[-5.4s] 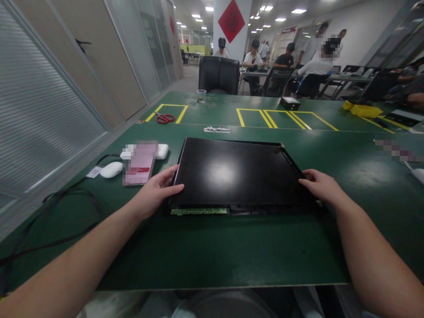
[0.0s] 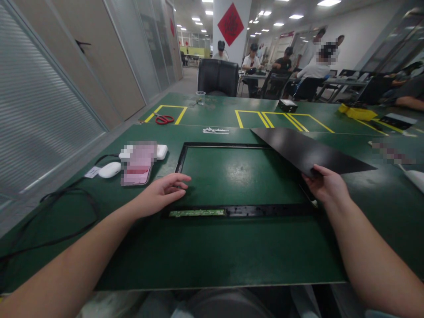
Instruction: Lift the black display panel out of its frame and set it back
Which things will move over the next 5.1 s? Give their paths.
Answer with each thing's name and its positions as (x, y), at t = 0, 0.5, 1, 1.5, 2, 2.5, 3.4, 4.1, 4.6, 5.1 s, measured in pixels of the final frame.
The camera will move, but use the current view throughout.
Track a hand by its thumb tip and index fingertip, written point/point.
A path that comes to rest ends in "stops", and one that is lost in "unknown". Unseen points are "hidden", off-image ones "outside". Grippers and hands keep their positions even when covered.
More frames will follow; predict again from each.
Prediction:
black display panel: (305, 150) (286, 153) (267, 156) (264, 157) (259, 161) (243, 166) (225, 164) (230, 167) (232, 170) (233, 171)
left hand: (185, 191)/(190, 181) (185, 190)/(188, 181) (180, 177)/(179, 173) (166, 165)/(175, 163) (155, 158)/(166, 162) (160, 161)/(174, 165) (169, 174)/(170, 150) (181, 183)/(175, 161) (184, 186)/(180, 166) (184, 185)/(182, 166)

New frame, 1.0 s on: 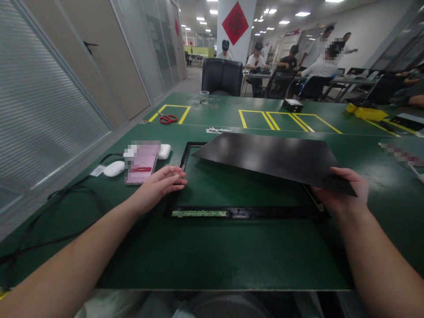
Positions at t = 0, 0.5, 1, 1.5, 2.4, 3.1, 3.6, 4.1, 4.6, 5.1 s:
black display panel: (270, 157) (267, 157) (263, 161) (246, 166) (228, 164) (233, 168) (235, 170) stops
left hand: (183, 177)/(182, 172) (169, 164)/(178, 163) (158, 157)/(169, 161) (163, 160)/(177, 164) (172, 173)/(173, 150) (183, 183)/(178, 161) (186, 186)/(182, 166) (187, 185)/(185, 165) (189, 185)/(189, 167) (190, 184)/(191, 169)
right hand: (328, 170)/(326, 158) (326, 173)/(319, 159) (331, 173)/(322, 157) (325, 176)/(315, 164) (305, 176)/(302, 166) (307, 175)/(303, 168) (308, 174)/(304, 168) (307, 176)/(303, 172) (304, 177)/(301, 174) (304, 178)/(302, 175)

